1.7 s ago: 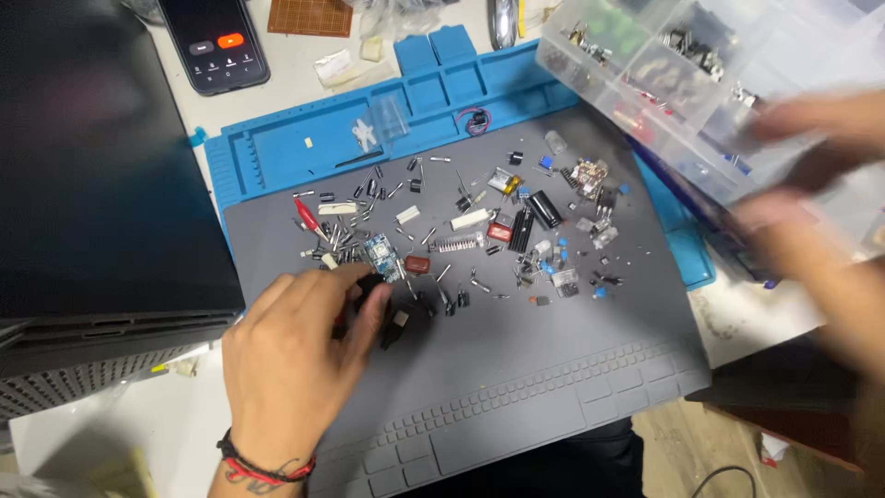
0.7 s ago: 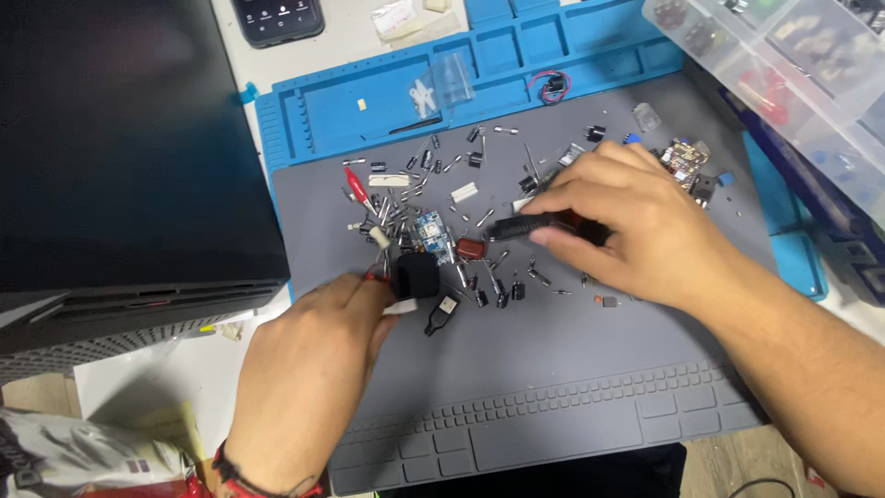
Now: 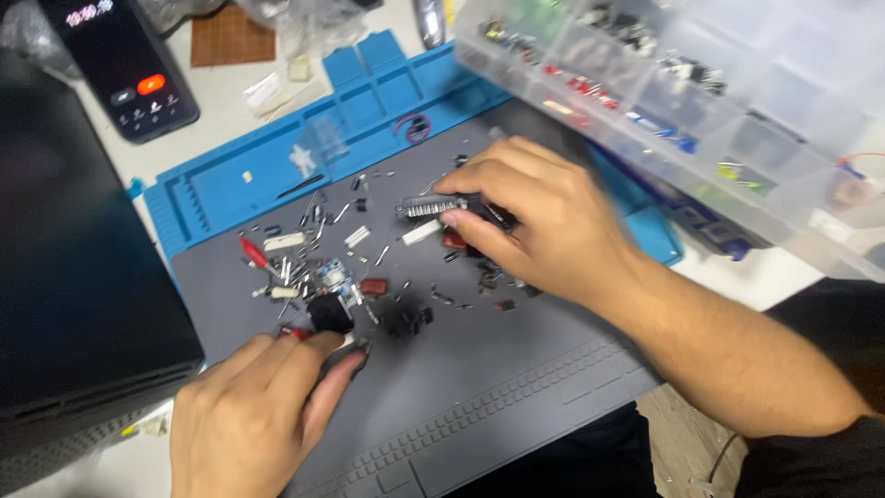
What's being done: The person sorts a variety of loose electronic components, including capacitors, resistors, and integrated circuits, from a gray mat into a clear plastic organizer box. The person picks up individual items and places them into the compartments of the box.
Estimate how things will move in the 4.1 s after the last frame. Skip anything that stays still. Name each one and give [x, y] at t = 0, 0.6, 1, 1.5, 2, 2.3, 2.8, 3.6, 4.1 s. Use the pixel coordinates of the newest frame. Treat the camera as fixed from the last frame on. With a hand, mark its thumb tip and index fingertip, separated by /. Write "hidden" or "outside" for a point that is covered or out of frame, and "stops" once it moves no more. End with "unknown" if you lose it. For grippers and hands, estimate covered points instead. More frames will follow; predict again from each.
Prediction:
long black IC chip: [434, 208] [817, 100] [776, 127] stops
black rectangular heat sink component: [475, 236] [475, 236] [475, 236] [475, 236] [475, 237] [450, 222] [456, 208] hidden hidden
left hand: [353, 351]/[328, 348] [364, 358]/[340, 343] [350, 348]/[329, 340] [318, 321]/[299, 327] [320, 321]/[303, 329] [326, 326]/[306, 331] [326, 330]/[309, 331] [338, 337]/[316, 329] [337, 334]/[318, 324]
right hand: [446, 214]/[444, 191] [832, 117]/[851, 93] [845, 145]/[854, 107] [443, 188]/[423, 174] [489, 237]/[461, 220] [466, 223]/[448, 214] [463, 202]/[450, 193] unknown

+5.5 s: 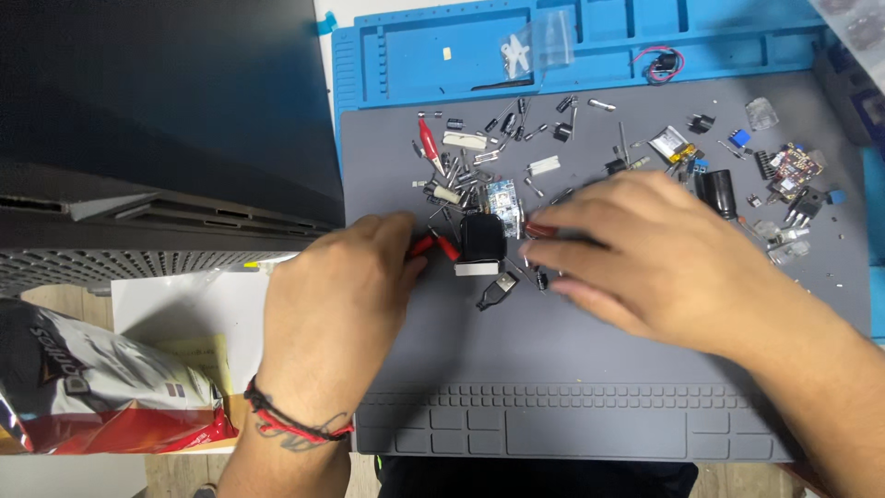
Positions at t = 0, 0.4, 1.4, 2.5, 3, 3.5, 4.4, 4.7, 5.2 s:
black USB plug: [496, 290] hidden hidden [548, 254] [559, 247] stops
black rounded square module: [481, 237] [481, 237] [484, 237] [484, 245] [469, 244] stops
small blue circuit board: [503, 203] [503, 203] [503, 203] [566, 166] [576, 173] stops
left hand: [420, 264]/[396, 258] [424, 245]/[403, 260] [467, 251]/[457, 249] [487, 286]/[492, 218] [457, 290]/[460, 245] [468, 243]/[448, 217] [452, 231]/[465, 199] [461, 275]/[429, 248] [440, 275]/[448, 229]
right hand: [557, 290]/[528, 253] [517, 342]/[485, 293] [523, 303]/[508, 241] [544, 268]/[548, 208] [553, 269]/[545, 209] [564, 266]/[547, 251] [528, 276]/[502, 217] [551, 257]/[536, 212] [557, 258]/[542, 222]

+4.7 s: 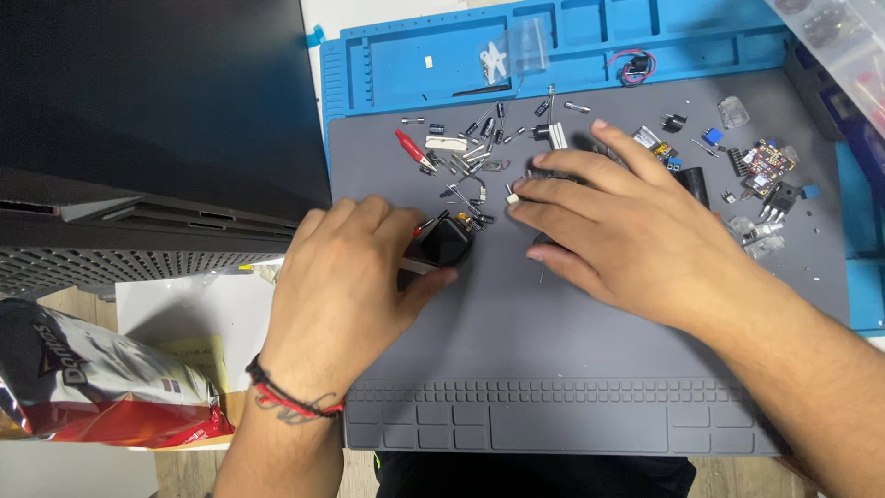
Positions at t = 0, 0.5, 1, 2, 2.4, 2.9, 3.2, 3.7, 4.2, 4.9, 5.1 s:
black USB plug: [543, 244] [543, 244] [543, 244] [543, 244] [543, 244] [543, 244] [543, 244] [543, 244] [543, 244] [549, 233] [556, 230]
black rounded square module: [444, 242] [450, 241] [454, 239] [462, 236] hidden hidden hidden [454, 237] stops
left hand: [446, 272]/[415, 247] [427, 273]/[432, 228] [476, 227]/[474, 196] [492, 221]/[484, 148] [577, 252]/[591, 172] [551, 264]/[550, 225] [550, 265]/[535, 249] [612, 441]/[534, 394] [590, 425]/[544, 446] [540, 248]/[516, 261] [544, 249]/[525, 240]
right hand: [533, 254]/[517, 210] [537, 254]/[523, 220] [545, 253]/[532, 216] [659, 148]/[635, 102] [650, 155]/[655, 88] [634, 163]/[668, 128] [675, 137]/[703, 119] [729, 208]/[737, 183] [754, 326]/[766, 306] [763, 324]/[766, 320] [761, 320]/[771, 315]

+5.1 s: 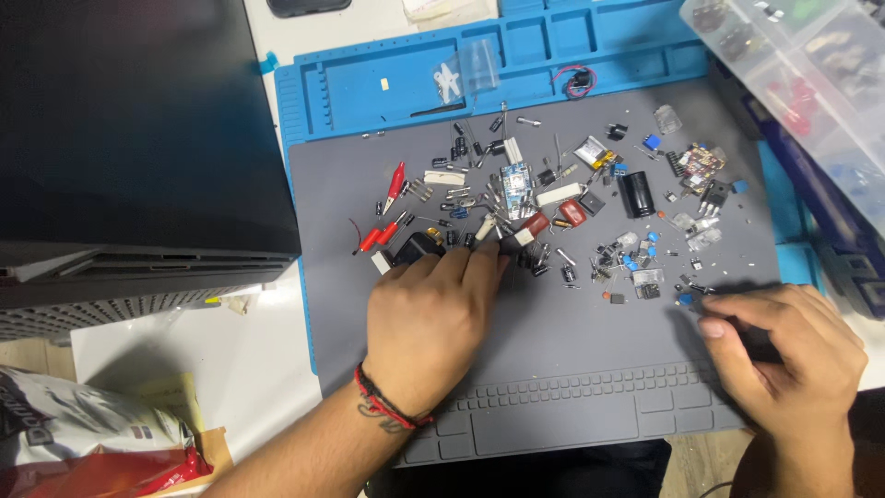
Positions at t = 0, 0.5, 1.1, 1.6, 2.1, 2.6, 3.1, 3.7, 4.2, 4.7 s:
black USB plug: [516, 242] [586, 325] outside hidden hidden hidden hidden hidden hidden hidden
red alligator clip: [396, 183] [396, 183] [396, 183] [396, 183] [397, 182] [467, 217] [551, 279] [802, 150] outside hidden
left hand: [506, 262]/[487, 254] [558, 333]/[548, 318] [555, 342]/[546, 310] [428, 249]/[414, 241] [393, 199]/[372, 218] [445, 236]/[441, 229] [504, 281]/[489, 276] [499, 292]/[497, 256] [484, 284]/[480, 247] [427, 231]/[403, 177]
right hand: [705, 311]/[714, 304] [607, 338]/[603, 317] outside [622, 154]/[627, 125] [585, 174]/[579, 156] [545, 225]/[544, 194] [520, 281]/[528, 269] outside [809, 17]/outside [607, 152]/[563, 134]

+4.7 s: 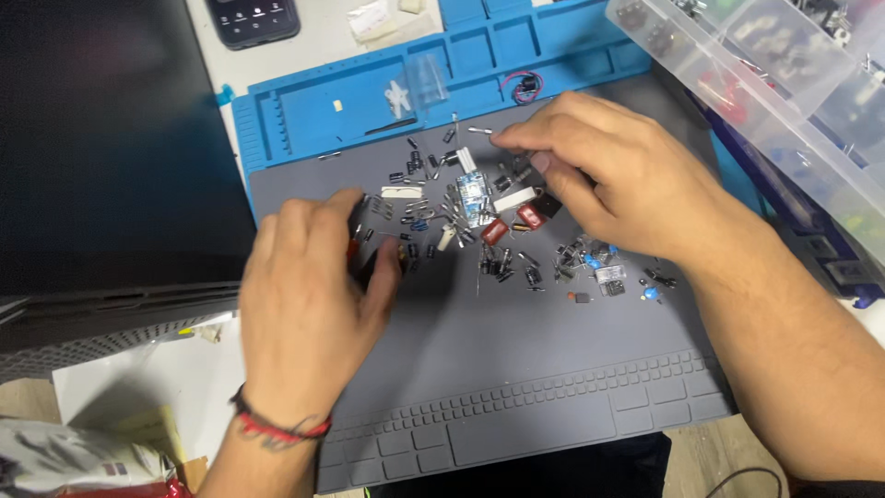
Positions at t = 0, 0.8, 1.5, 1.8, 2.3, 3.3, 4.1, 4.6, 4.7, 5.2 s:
large black cylindrical capacitor: [598, 194] [598, 194] [598, 194] [582, 180] [590, 170] [579, 184] [588, 194] [579, 191] [580, 195] hidden
pair of red plugs with wire: hidden hidden hidden hidden hidden [362, 241] [376, 228] hidden hidden hidden
left hand: [385, 246]/[355, 196] [397, 237]/[385, 228] [418, 253]/[406, 245] [418, 255]/[405, 247] [388, 241]/[366, 210] [346, 285]/[344, 271] [342, 265]/[346, 269] [421, 251]/[409, 250] [435, 256]/[421, 242] [447, 252]/[428, 226]
right hand: [550, 154]/[504, 141] [670, 313]/[681, 280] [618, 235]/[634, 186] [582, 207]/[593, 172] [594, 173]/[621, 162] [580, 208]/[572, 170] [588, 215]/[574, 178] [568, 212]/[567, 170] [561, 211]/[556, 174] [523, 200]/[518, 182]

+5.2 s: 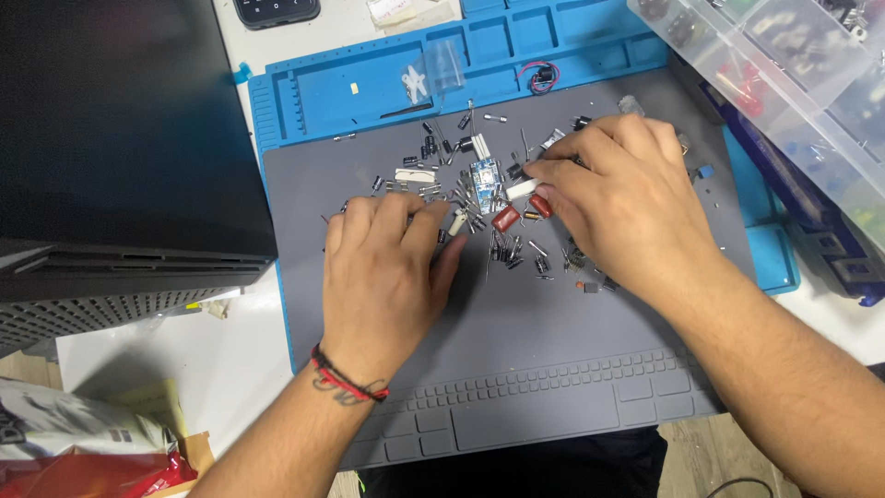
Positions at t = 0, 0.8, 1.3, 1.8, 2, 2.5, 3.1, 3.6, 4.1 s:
white ceramic resistor: [523, 188] [490, 185] [477, 199] [465, 214] [482, 214] [500, 214] [503, 219] [494, 240] [506, 232]
left hand: [459, 237]/[442, 211] [442, 231]/[423, 227] [379, 225]/[402, 193] [401, 227]/[417, 198] [445, 233]/[429, 183] [434, 222]/[445, 224] [462, 247]/[454, 216] [461, 242]/[467, 235] [470, 239]/[473, 236]
right hand: [535, 190]/[531, 172] [506, 193]/[496, 168] [495, 211]/[477, 187] [462, 216]/[464, 202] [476, 219]/[476, 209] [490, 213]/[489, 211] [497, 213]/[500, 214] [498, 234]/[490, 233] [514, 240]/[510, 226]

